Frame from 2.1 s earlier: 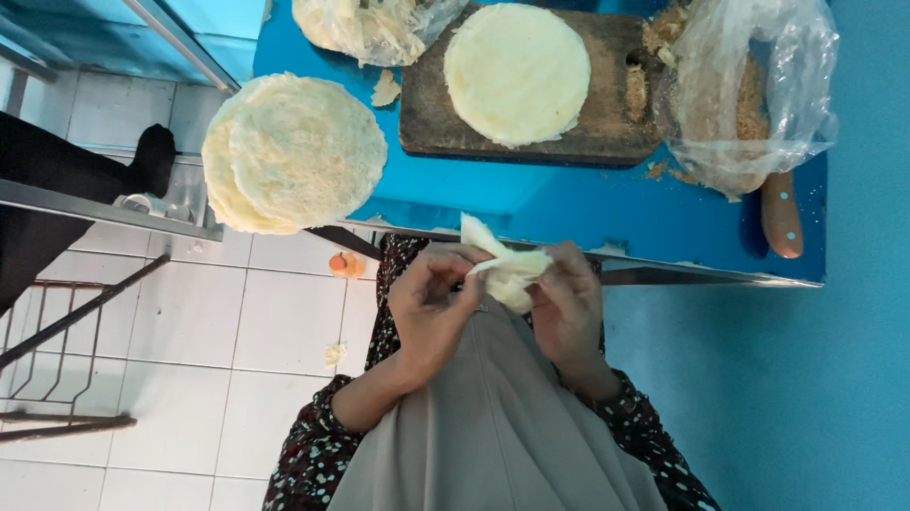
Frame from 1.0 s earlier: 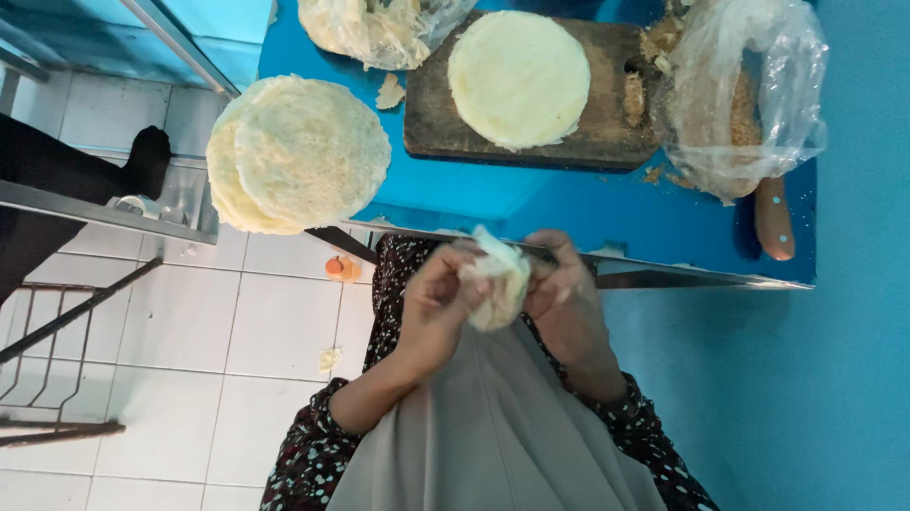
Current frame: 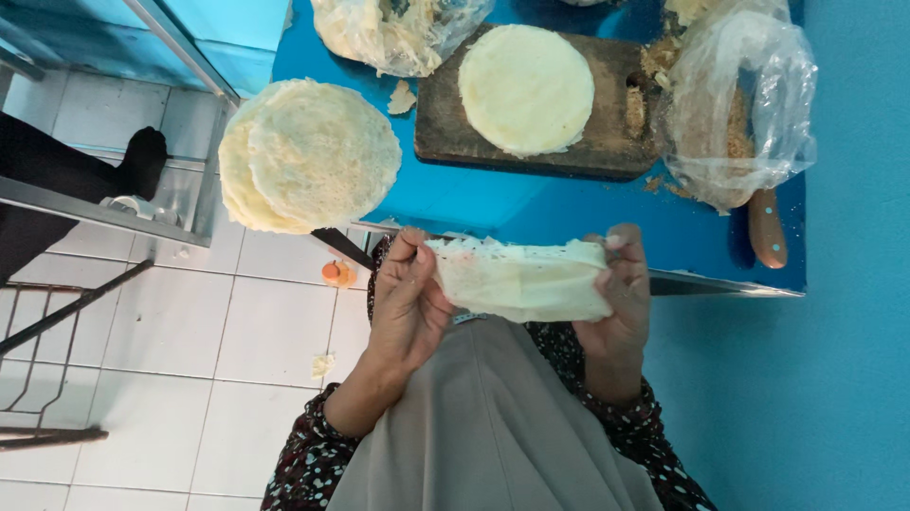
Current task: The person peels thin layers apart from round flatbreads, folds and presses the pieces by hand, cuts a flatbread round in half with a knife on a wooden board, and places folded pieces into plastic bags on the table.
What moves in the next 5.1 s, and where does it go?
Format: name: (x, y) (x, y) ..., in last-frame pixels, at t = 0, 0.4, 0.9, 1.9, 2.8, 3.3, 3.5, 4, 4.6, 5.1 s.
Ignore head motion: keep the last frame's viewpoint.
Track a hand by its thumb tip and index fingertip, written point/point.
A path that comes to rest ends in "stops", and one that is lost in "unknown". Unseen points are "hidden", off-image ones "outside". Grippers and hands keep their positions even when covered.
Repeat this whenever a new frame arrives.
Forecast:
thin smooth flatbread layer: (537, 284) (609, 267) (657, 86) (521, 79) (553, 82) (553, 82) (553, 82) hidden hidden hidden
thin flatbread layer with holes: (483, 263) (458, 262) (405, 266) (461, 280) (482, 250) (549, 168) (576, 2) (528, 85) stops
left hand: (421, 255)/(426, 245) (370, 243)/(381, 231) (362, 245)/(369, 237) (439, 260)/(440, 257) (454, 207)/(462, 207) (510, 118)/(505, 117) outside (486, 119)/(497, 102) (476, 136)/(486, 107) (480, 141)/(496, 118)
right hand: (603, 274)/(611, 247) (677, 271)/(709, 243) (704, 74)/(726, 14) (569, 48)/(570, 7) (535, 205)/(507, 134) (599, 140)/(597, 134) (627, 8)/(625, 2) (565, 119)/(554, 106) (563, 137)/(551, 116) (563, 142)/(553, 121)

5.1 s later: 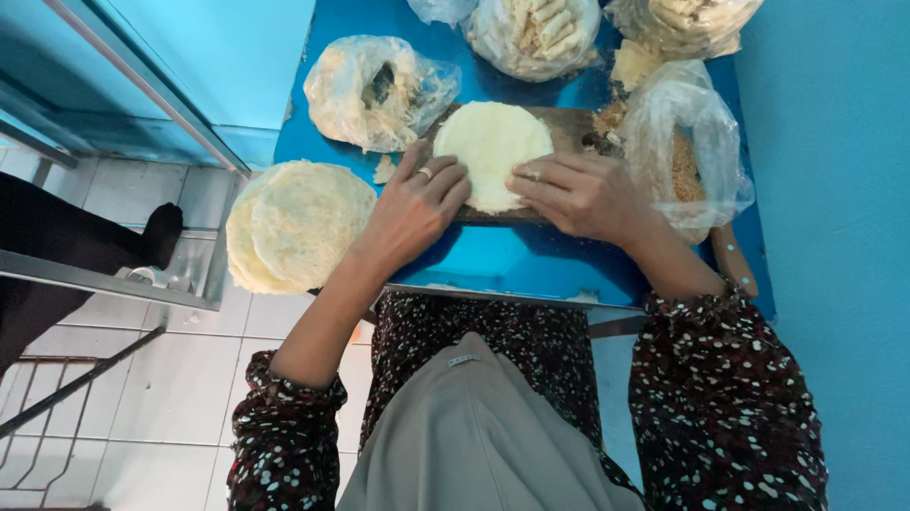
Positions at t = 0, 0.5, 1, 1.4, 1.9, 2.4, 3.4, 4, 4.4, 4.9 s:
knife with wooden handle: (724, 238) (728, 232) (732, 225) (837, 188) (552, 176) (607, 179) (534, 175) (517, 183) stops
left hand: (454, 202)/(466, 181) (478, 218)/(491, 177) (480, 239)/(489, 184) (450, 182)/(459, 144) (445, 150)/(443, 136) (456, 150)/(438, 143) (450, 123)/(503, 51) (450, 125)/(525, 79) (445, 156)/(541, 96) (444, 160)/(537, 124)
right hand: (526, 198)/(513, 182) (687, 194)/(692, 186) (717, 259)/(742, 221) (792, 247)/(841, 222) (578, 242)/(588, 193) (621, 246)/(639, 210) (551, 244)/(565, 190) (527, 249)/(544, 195) (518, 254)/(538, 198) (518, 258)/(538, 202)

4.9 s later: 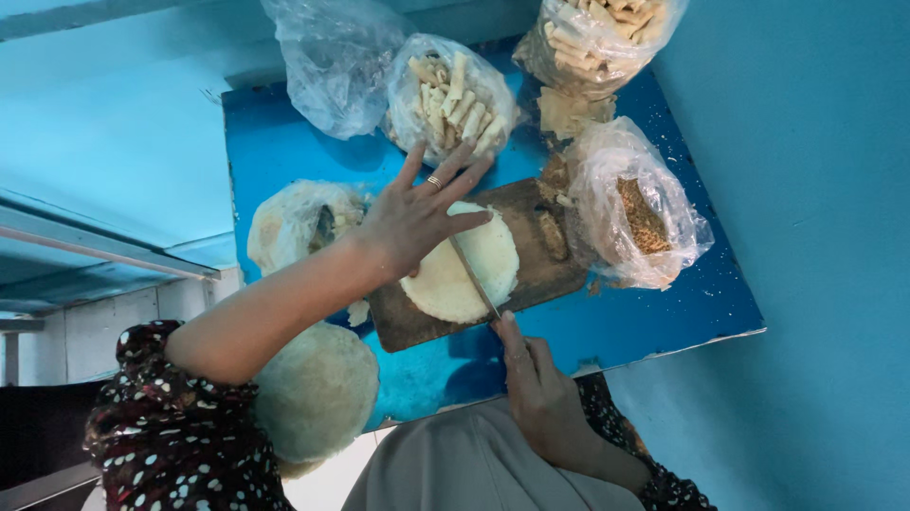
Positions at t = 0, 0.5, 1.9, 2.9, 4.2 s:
left hand: (409, 279)/(487, 218) (402, 272)/(458, 206) (423, 235)/(407, 221) (413, 242)/(410, 192) (408, 270)/(480, 224)

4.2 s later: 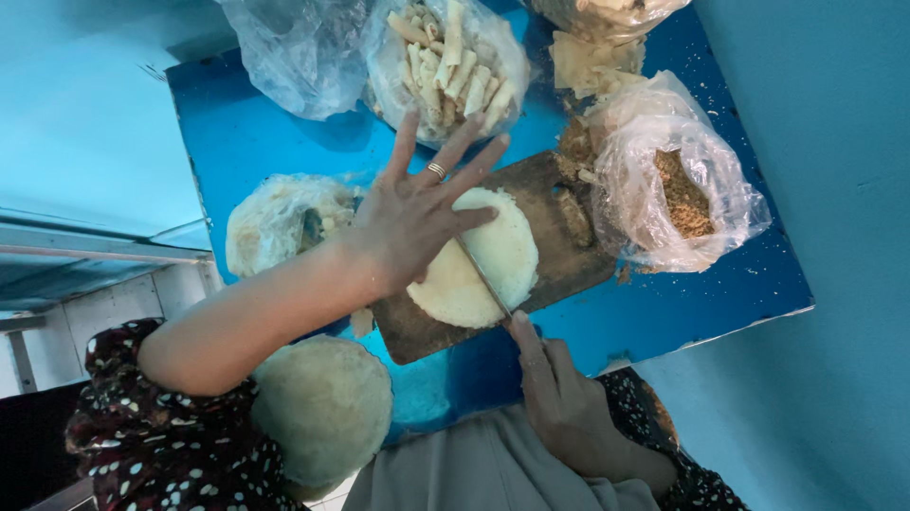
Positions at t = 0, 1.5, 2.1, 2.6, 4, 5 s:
knife with wooden handle: (493, 295) (485, 284) (497, 298) (502, 303) (519, 312) (506, 286)
left hand: (413, 272)/(491, 215) (433, 245)/(491, 211) (430, 269)/(495, 208) (427, 239)/(492, 209) (419, 226)/(485, 201) (422, 275)/(466, 131)
right hand: (530, 362)/(525, 314) (521, 352)/(508, 308) (532, 363)/(523, 323) (540, 374)/(532, 330) (573, 398)/(559, 352) (546, 341)/(538, 296)

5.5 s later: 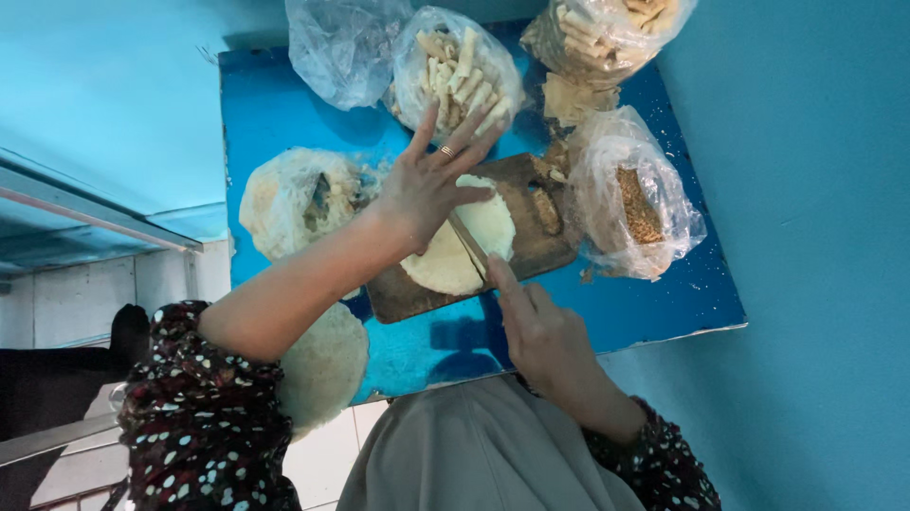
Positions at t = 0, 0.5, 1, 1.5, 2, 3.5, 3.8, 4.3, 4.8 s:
knife with wooden handle: (475, 250) (467, 238) (500, 293) (741, 348) (732, 286) hidden hidden hidden hidden
half-round stack of flatbread layers: (488, 224) (488, 224) (488, 224) (488, 224) (488, 224) (468, 189) (492, 170) (474, 157) (472, 130)
left hand: (419, 240)/(490, 193) (424, 229)/(489, 195) (415, 251)/(488, 196) (409, 249)/(465, 180) (433, 314)/(427, 267) (442, 315)/(435, 269) (448, 321)/(438, 273) (422, 235)/(420, 210) (417, 229)/(411, 195)
right hand: (501, 308)/(494, 257) (494, 308)/(479, 257) (533, 363)/(522, 312) (720, 394)/(763, 349) (691, 307)/(710, 274) (502, 194)/(496, 166) (528, 143)/(520, 114) (498, 124)/(488, 94) (497, 91)/(495, 59)

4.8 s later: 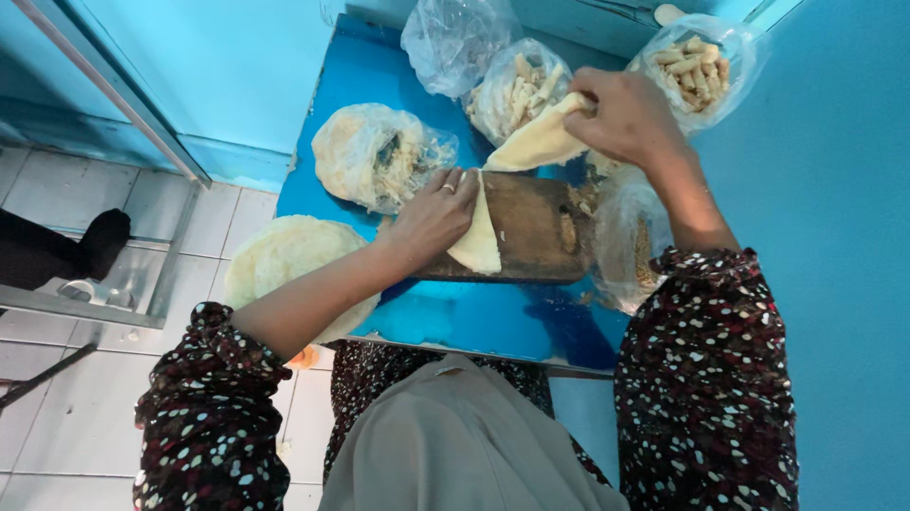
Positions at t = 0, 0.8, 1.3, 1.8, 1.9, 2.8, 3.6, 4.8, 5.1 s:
half-round stack of flatbread layers: (539, 139) (522, 152) (505, 198) (465, 193) (465, 191) (457, 212) (467, 219) stops
left hand: (458, 208)/(465, 178) (472, 164)/(487, 139) (485, 206)/(506, 184) (466, 198)/(468, 165) (466, 188)/(470, 167) (448, 193)/(452, 157) (457, 195)/(465, 159) stops
right hand: (571, 115)/(576, 92) (555, 139)/(545, 115) (533, 178)/(513, 169) (486, 171)/(472, 99) (488, 181)/(483, 87) (486, 250)/(511, 197) (487, 272)/(501, 233) (497, 267)/(491, 253) (494, 285)/(488, 261)

